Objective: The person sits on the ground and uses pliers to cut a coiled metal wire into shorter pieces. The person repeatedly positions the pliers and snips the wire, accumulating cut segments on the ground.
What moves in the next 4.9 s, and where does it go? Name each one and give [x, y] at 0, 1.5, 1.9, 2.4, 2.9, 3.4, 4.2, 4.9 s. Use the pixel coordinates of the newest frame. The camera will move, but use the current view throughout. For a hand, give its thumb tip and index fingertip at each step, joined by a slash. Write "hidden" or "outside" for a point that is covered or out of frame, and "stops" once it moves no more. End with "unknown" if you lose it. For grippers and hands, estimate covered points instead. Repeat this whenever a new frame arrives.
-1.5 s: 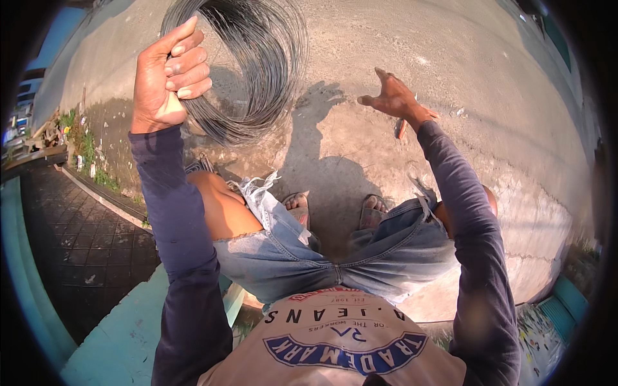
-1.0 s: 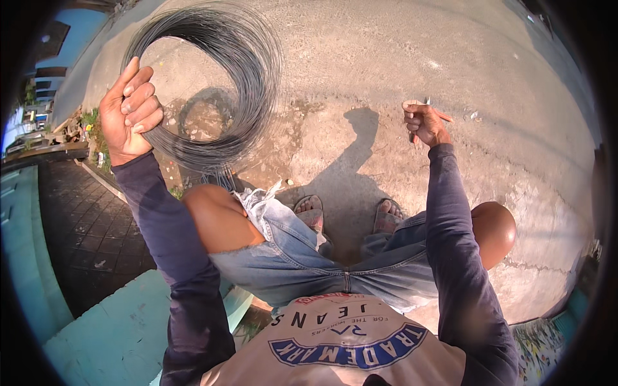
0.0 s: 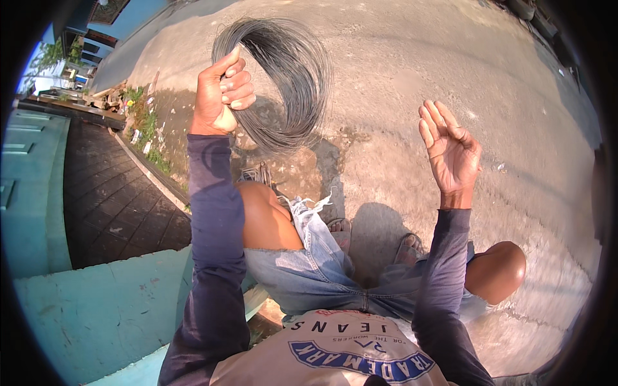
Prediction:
coil of thin metal wire: [277, 82] [314, 91] [319, 97] [295, 85] [268, 102] [299, 88] [309, 104] [297, 101]
left hand: [233, 50]/[226, 71] [287, 65]/[278, 92] [271, 83]/[260, 105] [233, 45]/[235, 58] [240, 50]/[249, 61] [261, 33]/[291, 54] [292, 41]/[301, 59] [260, 59]/[263, 62]
right hand: [452, 132]/[437, 104] [454, 50]/[445, 55] [514, 79]/[508, 85] [442, 134]/[439, 126] [406, 91]/[402, 91] [302, 54]/[307, 65] [328, 83]/[330, 86] [387, 154]/[383, 148]

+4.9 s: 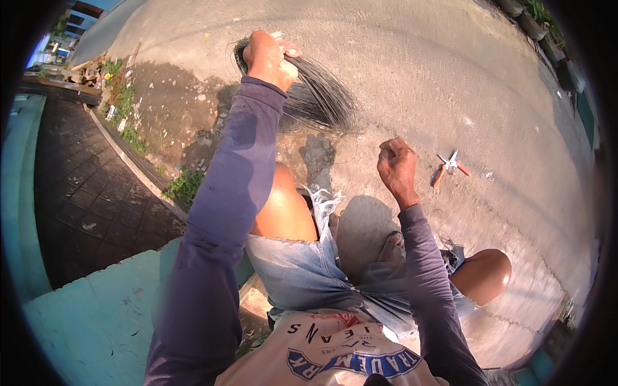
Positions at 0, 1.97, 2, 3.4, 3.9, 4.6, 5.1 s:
coil of thin metal wire: [301, 87] [352, 87] [356, 88] [349, 94] [347, 92] [335, 94] [348, 86]
left hand: [265, 36]/[269, 40] [357, 49]/[338, 59] [362, 48]/[342, 58] [345, 66]/[328, 73] [344, 67]/[326, 73] [334, 56]/[317, 72] [321, 33]/[325, 68]
right hand: [386, 153]/[382, 146] [386, 145]/[411, 138] [407, 143]/[424, 146] [361, 174]/[362, 184] [374, 173]/[373, 144] [347, 155]/[348, 148] [318, 112]/[319, 106]

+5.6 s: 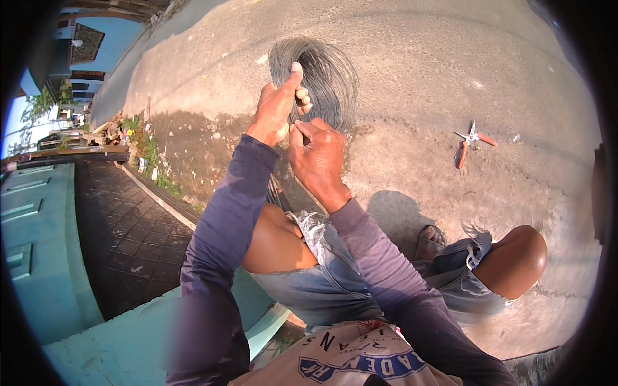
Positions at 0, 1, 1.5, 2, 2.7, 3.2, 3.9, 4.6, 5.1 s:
coil of thin metal wire: [316, 89] [391, 112] [335, 53] [355, 120] [358, 120] [359, 122] [354, 120] [299, 98] [353, 147]
orange-handled cutting pliers: [471, 139] [471, 139] [471, 139] [471, 139] [471, 139] [471, 139] [471, 139] [461, 164] [429, 117]
left hand: [302, 62]/[297, 86] [368, 101]/[358, 112] [346, 90]/[338, 84] [370, 170]/[366, 167] [373, 171]/[370, 171] [378, 179]/[373, 170] [373, 172]/[367, 166] [263, 51]/[249, 70] [316, 114]/[321, 134]
right hand: [293, 131]/[298, 128] [317, 174]/[342, 134] [456, 138]/[449, 142] [409, 145]/[426, 134] [339, 109]/[342, 120] [317, 157]/[325, 152] [371, 117]/[380, 133] [457, 160]/[470, 143] [422, 115]/[427, 121]

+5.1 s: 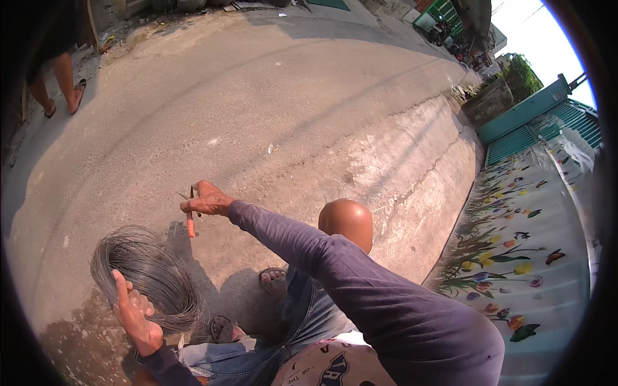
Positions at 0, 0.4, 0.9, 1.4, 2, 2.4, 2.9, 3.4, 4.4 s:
coil of thin metal wire: [150, 277] [191, 267] [170, 248] [173, 243] [161, 275] [203, 288] [199, 288] [176, 285] [178, 280]
orange-handled cutting pliers: [190, 207] [181, 232] [172, 239] [162, 221] [196, 223] [180, 252] [181, 239] [221, 266] [176, 246]
left hand: [112, 272]/[127, 283] [170, 245]/[183, 251] [167, 250]/[172, 252] [162, 243]/[164, 256] [158, 259]/[167, 272] [223, 281]/[228, 293] [208, 280]/[216, 282] [171, 276]/[178, 274] [194, 276]/[202, 278]
right hand: [185, 210]/[195, 209] [171, 231]/[188, 236] [161, 236]/[178, 251] [163, 233]/[168, 239] [199, 236]/[207, 236] [189, 280]/[200, 264] [182, 259]/[192, 254] [215, 276]/[221, 273] [185, 266]/[193, 260]

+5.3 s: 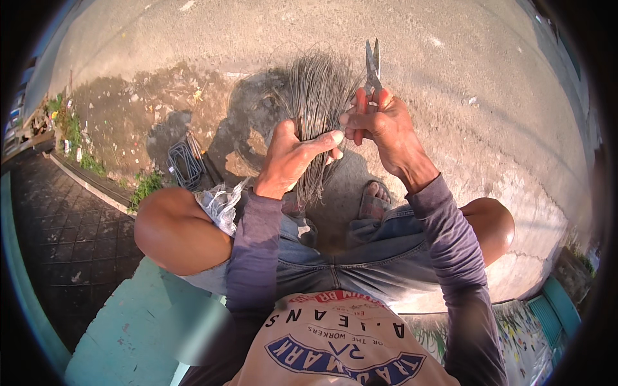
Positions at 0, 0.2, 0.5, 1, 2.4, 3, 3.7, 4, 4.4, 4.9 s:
orange-handled cutting pliers: [373, 87] [370, 88] [374, 88] [393, 151] [371, 147] [369, 147] stops
left hand: [339, 137]/[338, 134] [337, 139]/[338, 135] [337, 138]/[339, 132] [339, 140]/[338, 138] [338, 142]/[331, 143] [339, 146]/[335, 137] [341, 146]/[341, 147] [339, 149]/[339, 140] [338, 150]/[337, 139] [340, 150]/[340, 145]
right hand: [345, 120]/[353, 107] [342, 124]/[351, 110] [347, 118]/[359, 116] [411, 178]/[395, 162] [385, 156]/[394, 163] [384, 157]/[394, 162] [381, 159]/[388, 161] [383, 161]/[391, 164] [385, 164]/[392, 164] [380, 162]/[382, 163]

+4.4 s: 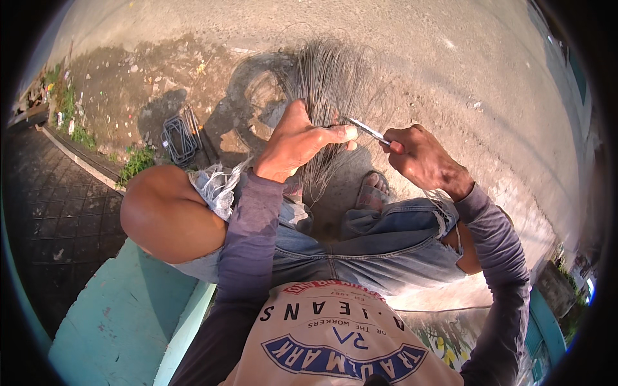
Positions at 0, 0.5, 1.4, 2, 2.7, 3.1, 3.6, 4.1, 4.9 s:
coil of thin metal wire: [326, 104] [329, 105] [328, 108] [332, 110] [333, 110] [333, 112] [339, 113] stops
left hand: [351, 132]/[350, 122] [353, 132]/[353, 128] [353, 137]/[353, 126] [350, 140]/[350, 124] [356, 142]/[354, 135] [357, 146]/[359, 132] [359, 149]/[359, 135] [364, 150]/[359, 134] [356, 143]/[356, 141]
right hand: [395, 153]/[401, 154] [389, 150]/[390, 152] [391, 157]/[395, 158] [393, 157]/[393, 155] [389, 153]/[393, 152] [390, 159]/[390, 156] [390, 159]/[387, 154] [388, 160]/[389, 157] [389, 150]/[394, 150]

